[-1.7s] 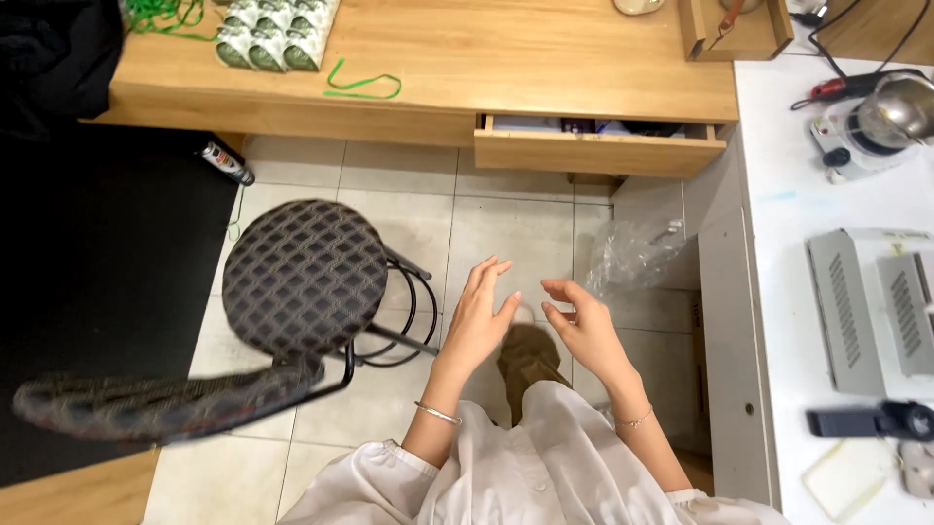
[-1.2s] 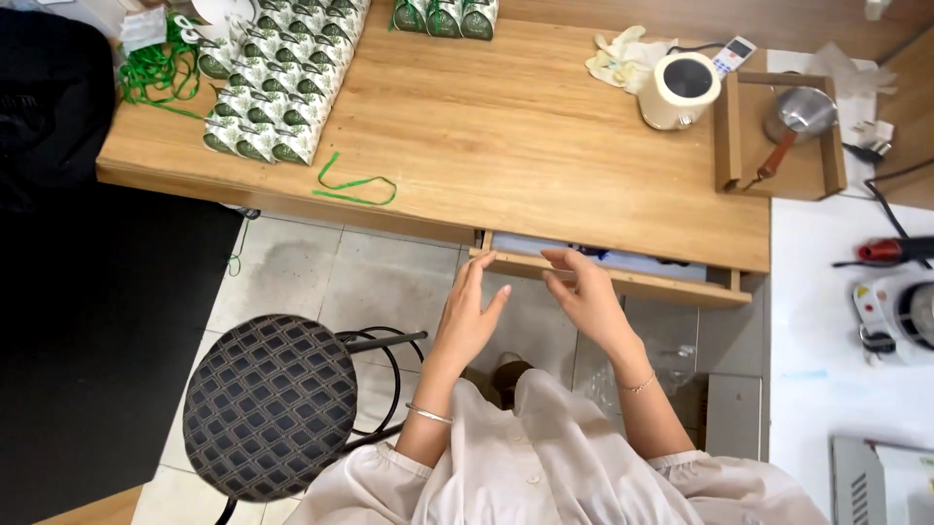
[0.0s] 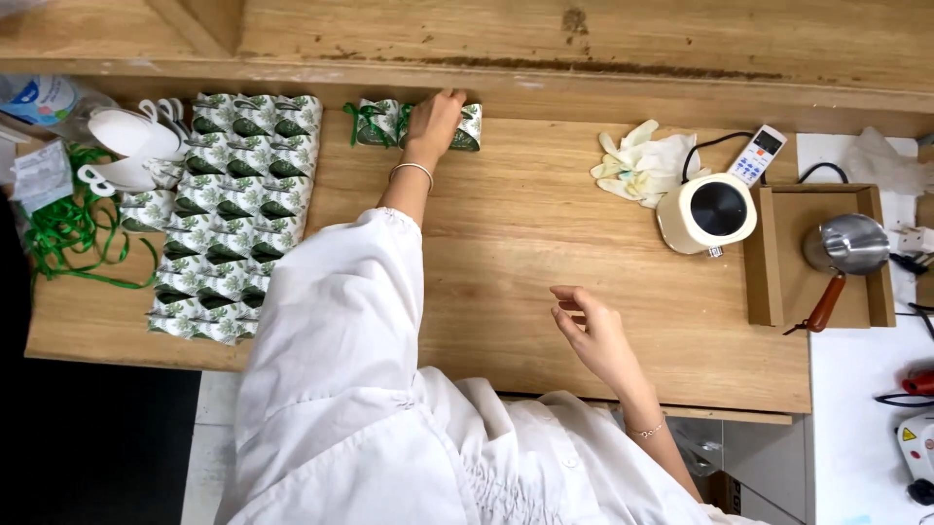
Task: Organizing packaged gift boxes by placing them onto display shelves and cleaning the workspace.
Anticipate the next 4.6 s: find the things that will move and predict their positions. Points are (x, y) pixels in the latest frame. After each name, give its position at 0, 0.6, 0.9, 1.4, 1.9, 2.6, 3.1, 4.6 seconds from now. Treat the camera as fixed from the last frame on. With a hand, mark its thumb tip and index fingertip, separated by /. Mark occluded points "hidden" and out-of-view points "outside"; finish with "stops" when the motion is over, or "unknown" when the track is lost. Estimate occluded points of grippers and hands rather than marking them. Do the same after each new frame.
green leaf-print gift box with ribbon: (466, 127) (488, 160) (503, 204) (532, 332) (553, 385) outside outside outside
left hand: (454, 111)/(455, 102) (485, 141)/(473, 136) (499, 158)/(487, 170) (520, 296)/(506, 293) (555, 464)/(500, 423) outside outside outside
right hand: (555, 310)/(554, 290) (559, 275)/(556, 257) (577, 252)/(581, 217) (541, 339)/(527, 295) (568, 399)/(540, 376) outside outside outside

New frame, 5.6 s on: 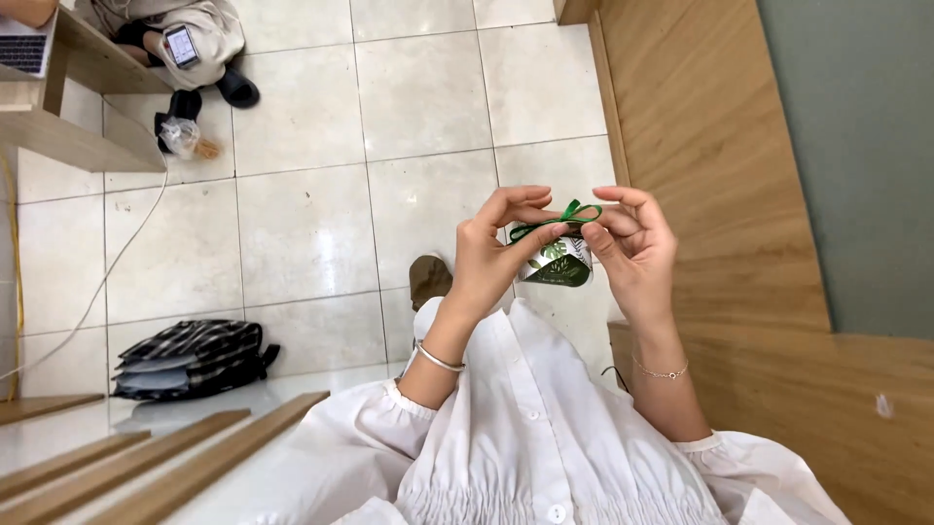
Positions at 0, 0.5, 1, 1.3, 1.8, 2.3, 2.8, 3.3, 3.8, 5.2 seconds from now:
green leaf-print gift box with ribbon: (555, 252) outside outside outside outside outside outside outside outside outside
left hand: (558, 228)/(544, 190) outside outside outside outside outside outside outside outside outside
right hand: (588, 225)/(600, 193) outside outside outside outside outside outside outside outside outside

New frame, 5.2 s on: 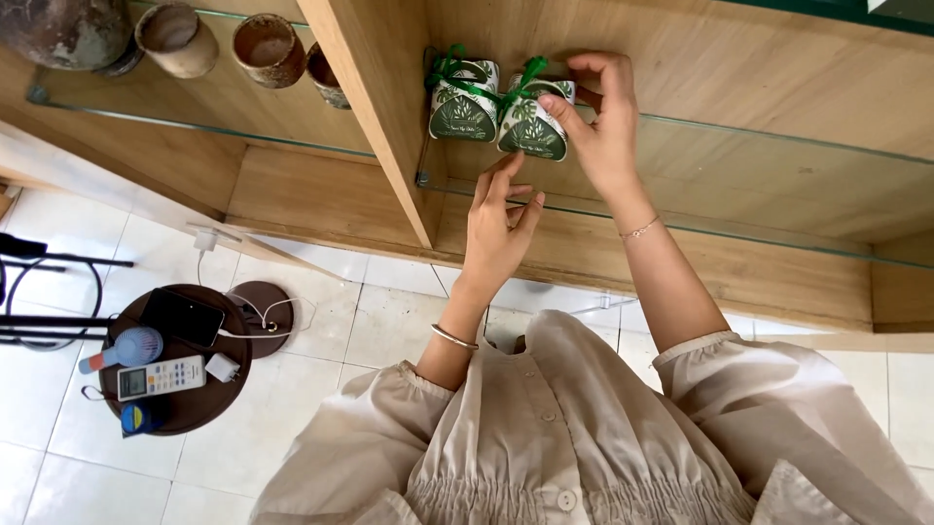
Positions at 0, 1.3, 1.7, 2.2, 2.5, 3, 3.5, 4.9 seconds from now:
green leaf-print gift box with ribbon: (536, 118) (530, 116) (523, 153) (517, 153) (517, 157) (533, 159) hidden hidden
left hand: (538, 198)/(522, 150) (484, 178)/(464, 130) (481, 179)/(461, 132) (477, 191)/(463, 150) (477, 196)/(460, 155) (672, 317)/(675, 291) outside outside
right hand: (542, 95)/(572, 64) (532, 155)/(558, 79) (522, 185)/(552, 122) (515, 185)/(547, 120) (518, 196)/(557, 108) (731, 343)/(783, 328) outside outside

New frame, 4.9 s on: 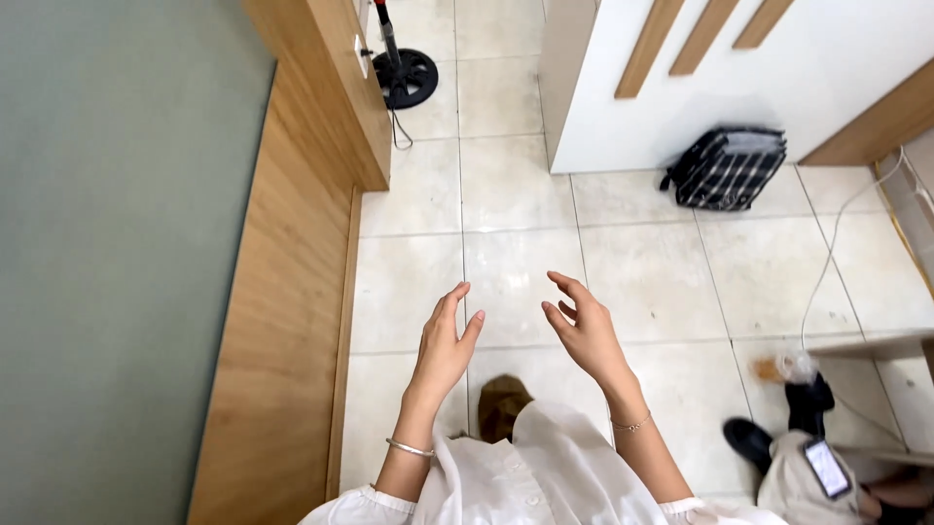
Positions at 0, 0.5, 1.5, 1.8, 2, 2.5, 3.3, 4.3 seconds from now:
left hand: (481, 312)/(466, 285) (485, 105)/(476, 95) outside outside outside outside outside outside
right hand: (544, 302)/(548, 273) (533, 99)/(536, 88) outside outside outside outside outside outside

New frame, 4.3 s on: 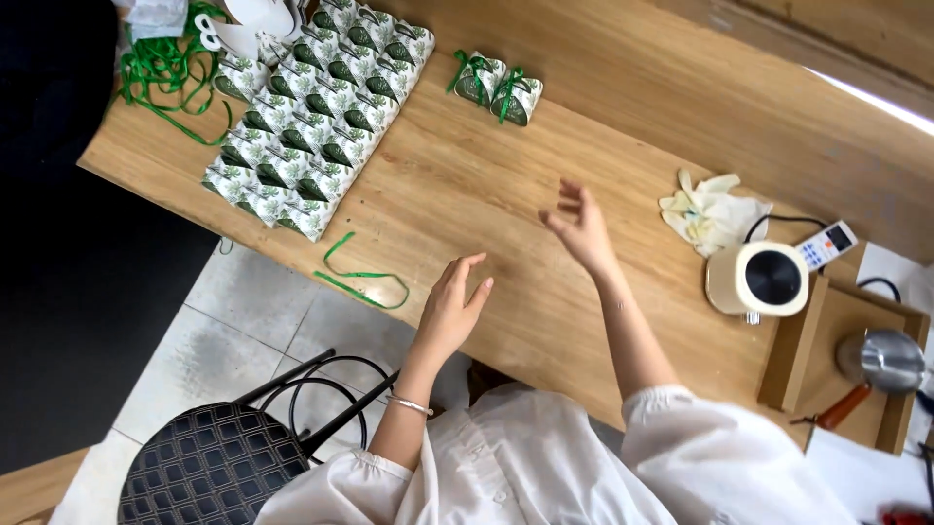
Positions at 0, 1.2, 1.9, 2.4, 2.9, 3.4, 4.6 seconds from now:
green leaf-print gift box with ribbon: (517, 98) (494, 177) outside outside outside outside outside
left hand: (490, 281)/(480, 254) (477, 259)/(449, 235) outside/(308, 506) outside outside outside outside
right hand: (540, 214)/(562, 181) (517, 171)/(511, 163) (358, 506)/(320, 456) outside outside outside outside

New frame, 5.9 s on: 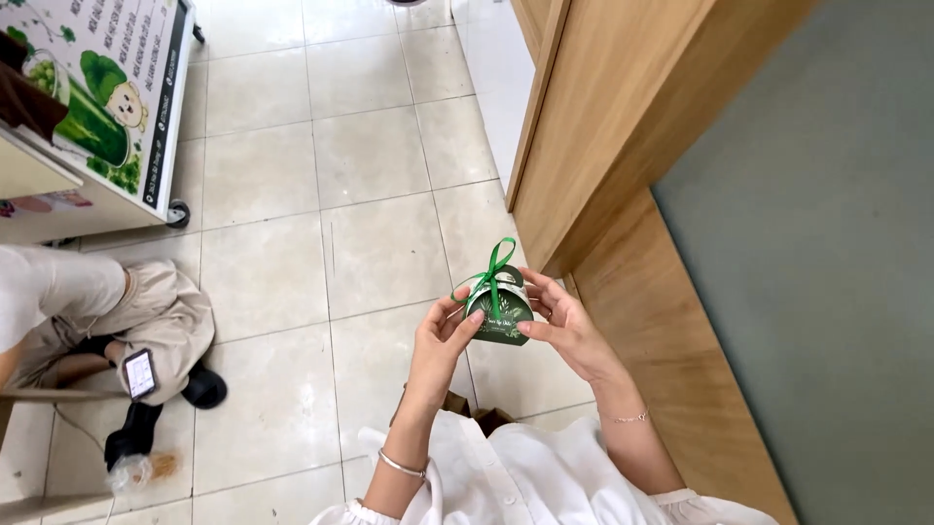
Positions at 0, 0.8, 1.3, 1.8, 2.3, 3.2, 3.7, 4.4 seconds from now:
green leaf-print gift box with ribbon: (499, 308) outside outside outside outside outside outside outside
left hand: (477, 314)/(470, 291) outside outside outside outside outside outside outside
right hand: (522, 325)/(518, 273) (447, 1)/outside outside outside outside outside outside outside

